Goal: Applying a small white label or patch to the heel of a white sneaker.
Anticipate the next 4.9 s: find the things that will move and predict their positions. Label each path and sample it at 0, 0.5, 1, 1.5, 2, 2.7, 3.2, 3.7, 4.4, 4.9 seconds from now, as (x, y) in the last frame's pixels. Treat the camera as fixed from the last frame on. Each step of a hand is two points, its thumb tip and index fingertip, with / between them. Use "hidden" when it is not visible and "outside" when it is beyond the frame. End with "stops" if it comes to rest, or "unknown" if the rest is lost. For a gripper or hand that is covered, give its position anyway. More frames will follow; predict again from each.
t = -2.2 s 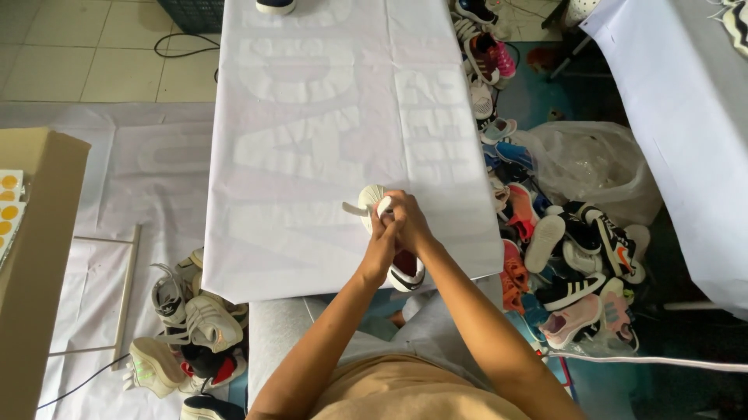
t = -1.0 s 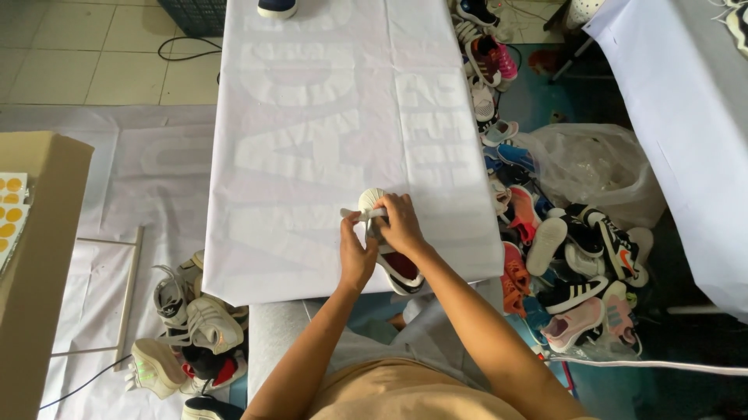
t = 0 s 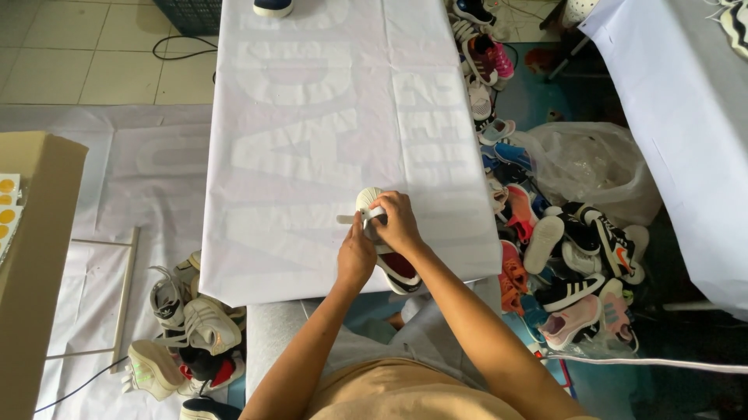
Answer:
left hand: (364, 241)/(360, 215) (365, 242)/(360, 215) (365, 241)/(358, 214) (364, 241)/(358, 213) (351, 228)/(344, 224) (354, 229)/(358, 227) (358, 237)/(355, 227) (359, 236)/(358, 227) (359, 238)/(352, 232) (354, 236)/(352, 227)
right hand: (374, 221)/(373, 210) (372, 219)/(381, 209) (372, 222)/(376, 209) (372, 226)/(372, 209) (371, 226)/(372, 211) (371, 229)/(369, 215) (371, 238)/(366, 225) (371, 236)/(366, 226) (366, 231)/(367, 225) (366, 230)/(366, 225)

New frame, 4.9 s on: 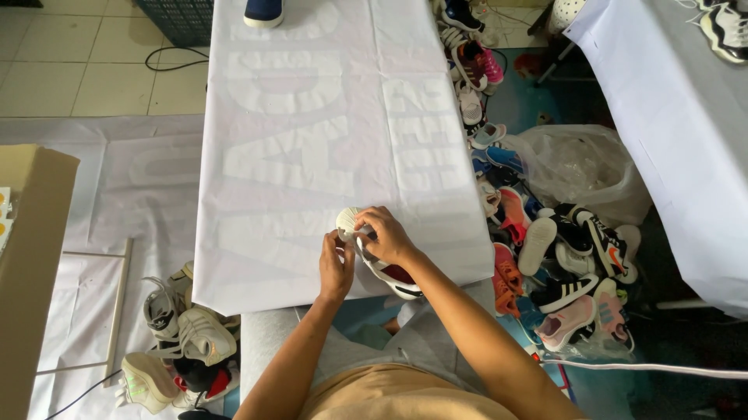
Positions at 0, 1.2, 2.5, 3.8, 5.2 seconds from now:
right hand: (358, 236)/(358, 231) (368, 241)/(359, 231) (370, 224)/(363, 220) (368, 236)/(360, 229) (368, 236)/(360, 229)

